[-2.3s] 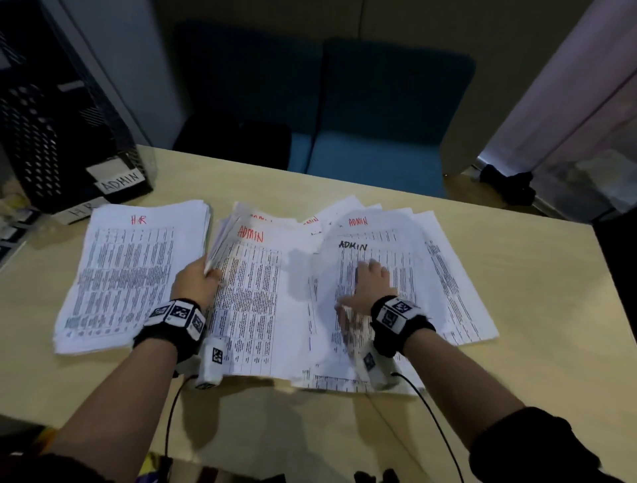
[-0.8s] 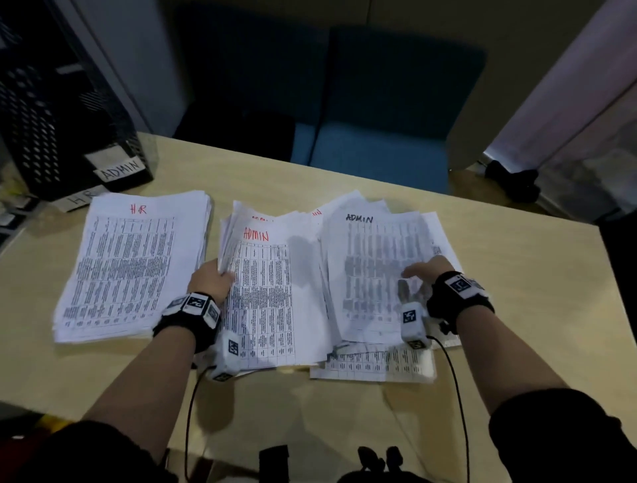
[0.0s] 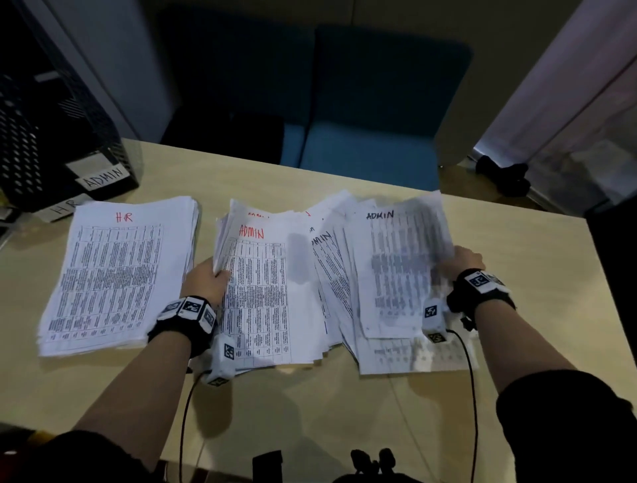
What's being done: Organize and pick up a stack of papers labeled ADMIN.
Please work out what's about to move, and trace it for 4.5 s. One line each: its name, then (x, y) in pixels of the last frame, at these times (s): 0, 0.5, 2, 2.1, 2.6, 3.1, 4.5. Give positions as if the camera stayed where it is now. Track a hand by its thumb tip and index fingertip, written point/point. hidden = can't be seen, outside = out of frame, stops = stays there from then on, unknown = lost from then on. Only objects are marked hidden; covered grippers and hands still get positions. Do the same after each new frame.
stack of papers labeled ADMIN: (338, 284) (338, 273) (368, 201) (348, 227) (300, 276) (329, 210) (308, 201)
left hand: (226, 270)/(224, 270) (227, 272)/(226, 271) (251, 229)/(247, 244) (243, 230)/(241, 243) (275, 270)/(266, 264) (283, 217)/(268, 209) (270, 207)/(240, 198)
right hand: (439, 270)/(450, 264) (437, 252)/(434, 250) (436, 189)/(424, 175) (405, 225)/(392, 208) (351, 282)/(362, 240) (367, 224)/(370, 206) (360, 207)/(368, 168)

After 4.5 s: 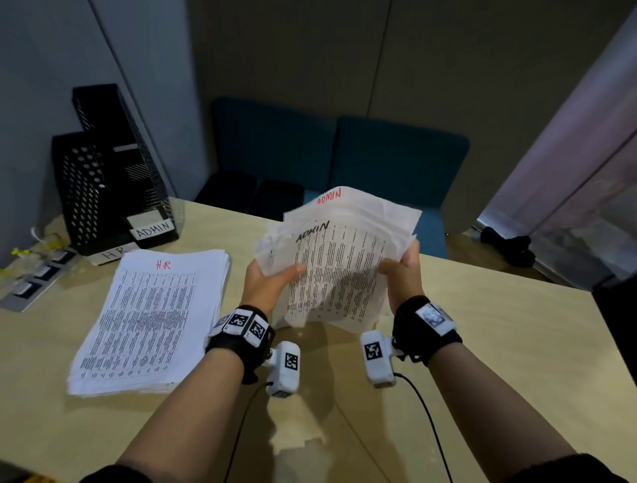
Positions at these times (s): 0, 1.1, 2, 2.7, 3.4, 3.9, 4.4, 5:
stack of papers labeled ADMIN: (336, 261) (328, 266) (325, 282) (341, 287) (339, 286) (331, 291) (346, 285) (357, 291)
left hand: (304, 264)/(276, 255) (301, 262)/(289, 248) (294, 277)/(291, 266) (295, 285)/(280, 265) (287, 281)/(278, 262) (288, 278)/(281, 262) (291, 276)/(282, 266) (344, 280)/(345, 232)
right hand: (381, 269)/(389, 236) (403, 214)/(419, 191) (344, 229)/(335, 229) (385, 305)/(391, 288) (403, 272)/(431, 241) (397, 272)/(396, 247) (405, 280)/(412, 264) (395, 293)/(390, 275)

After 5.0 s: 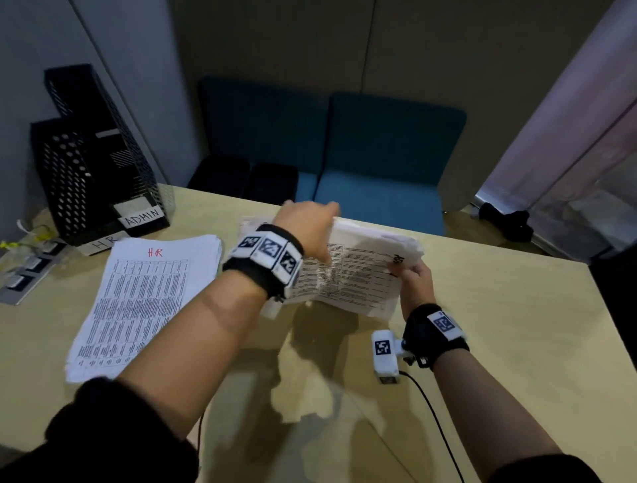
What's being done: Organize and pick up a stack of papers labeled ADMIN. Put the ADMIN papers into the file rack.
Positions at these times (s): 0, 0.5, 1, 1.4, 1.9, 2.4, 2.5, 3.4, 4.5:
stack of papers labeled ADMIN: (348, 271) (347, 234) (312, 241) (308, 243) (315, 254) (314, 253) (313, 251) (127, 157) (92, 122)
left hand: (335, 260)/(335, 211) (307, 222)/(308, 207) (280, 252)/(258, 232) (274, 235)/(266, 217) (273, 236)/(274, 229) (270, 239)/(272, 233) (271, 242)/(272, 235) (94, 140)/(90, 132) (97, 160)/(87, 150)
right hand: (387, 271)/(382, 253) (386, 245)/(400, 224) (345, 250)/(365, 231) (356, 207)/(367, 154) (356, 252)/(366, 218) (344, 255)/(358, 236) (341, 255)/(349, 239) (163, 137)/(167, 148) (104, 144)/(112, 153)

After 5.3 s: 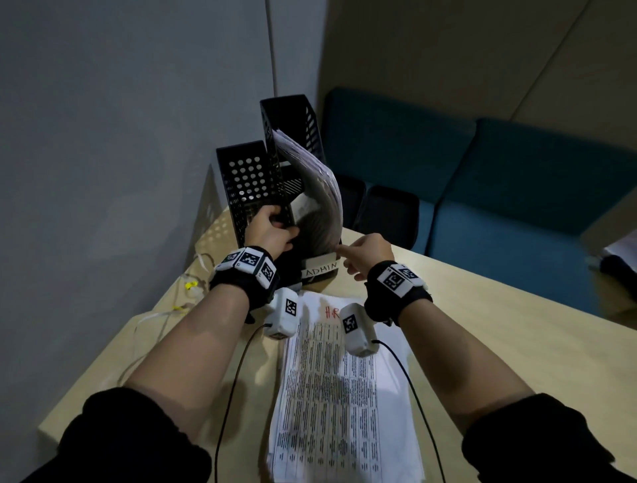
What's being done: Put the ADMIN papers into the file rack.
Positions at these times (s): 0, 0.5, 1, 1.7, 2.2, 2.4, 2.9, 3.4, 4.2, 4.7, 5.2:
stack of papers labeled HR: (340, 393) (347, 388) (360, 383) (418, 337) (422, 353) (416, 351) (409, 330) (408, 325) (420, 350) (415, 339) (415, 339)
left hand: (296, 231)/(282, 210) (301, 352)/(297, 351) (331, 351)/(317, 336) (358, 310)/(352, 284) (374, 331)/(348, 276) (374, 330)/(348, 276) (361, 299)/(349, 276) (362, 290)/(350, 270) (352, 281)/(347, 282) (376, 289)/(344, 253) (378, 303)/(373, 219)
right hand: (335, 245)/(343, 263) (398, 355)/(408, 363) (402, 371)/(407, 367) (508, 313)/(511, 312) (535, 303)/(539, 291) (524, 305)/(503, 273) (525, 309)/(460, 292) (454, 318)/(464, 280) (467, 315)/(474, 282) (455, 320)/(453, 288) (463, 329)/(463, 280)

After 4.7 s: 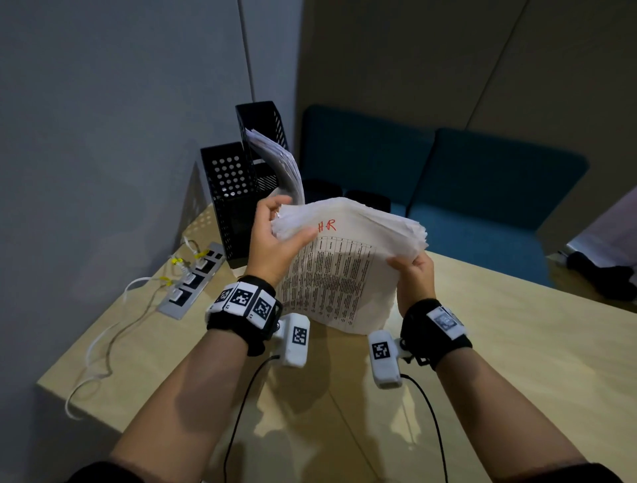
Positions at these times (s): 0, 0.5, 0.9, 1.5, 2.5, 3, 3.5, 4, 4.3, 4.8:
stack of papers labeled HR: (344, 264) (346, 267) (360, 275) (352, 267) (343, 274) (296, 221) (251, 148) (229, 137) (241, 167) (248, 175)
left hand: (315, 229)/(290, 203) (321, 246)/(314, 181) (384, 250)/(405, 211) (334, 245)/(331, 227) (314, 275)/(303, 253) (273, 192)/(249, 197) (237, 123)/(236, 146) (215, 128)/(236, 145) (238, 159)/(240, 172) (238, 167)/(251, 193)
right hand: (385, 261)/(386, 240) (390, 267)/(395, 235) (389, 265)/(392, 233) (386, 251)/(388, 245) (370, 274)/(379, 261) (327, 198)/(326, 194) (273, 148)/(277, 164) (250, 159)/(249, 153) (255, 186)/(257, 181) (255, 200)/(260, 201)

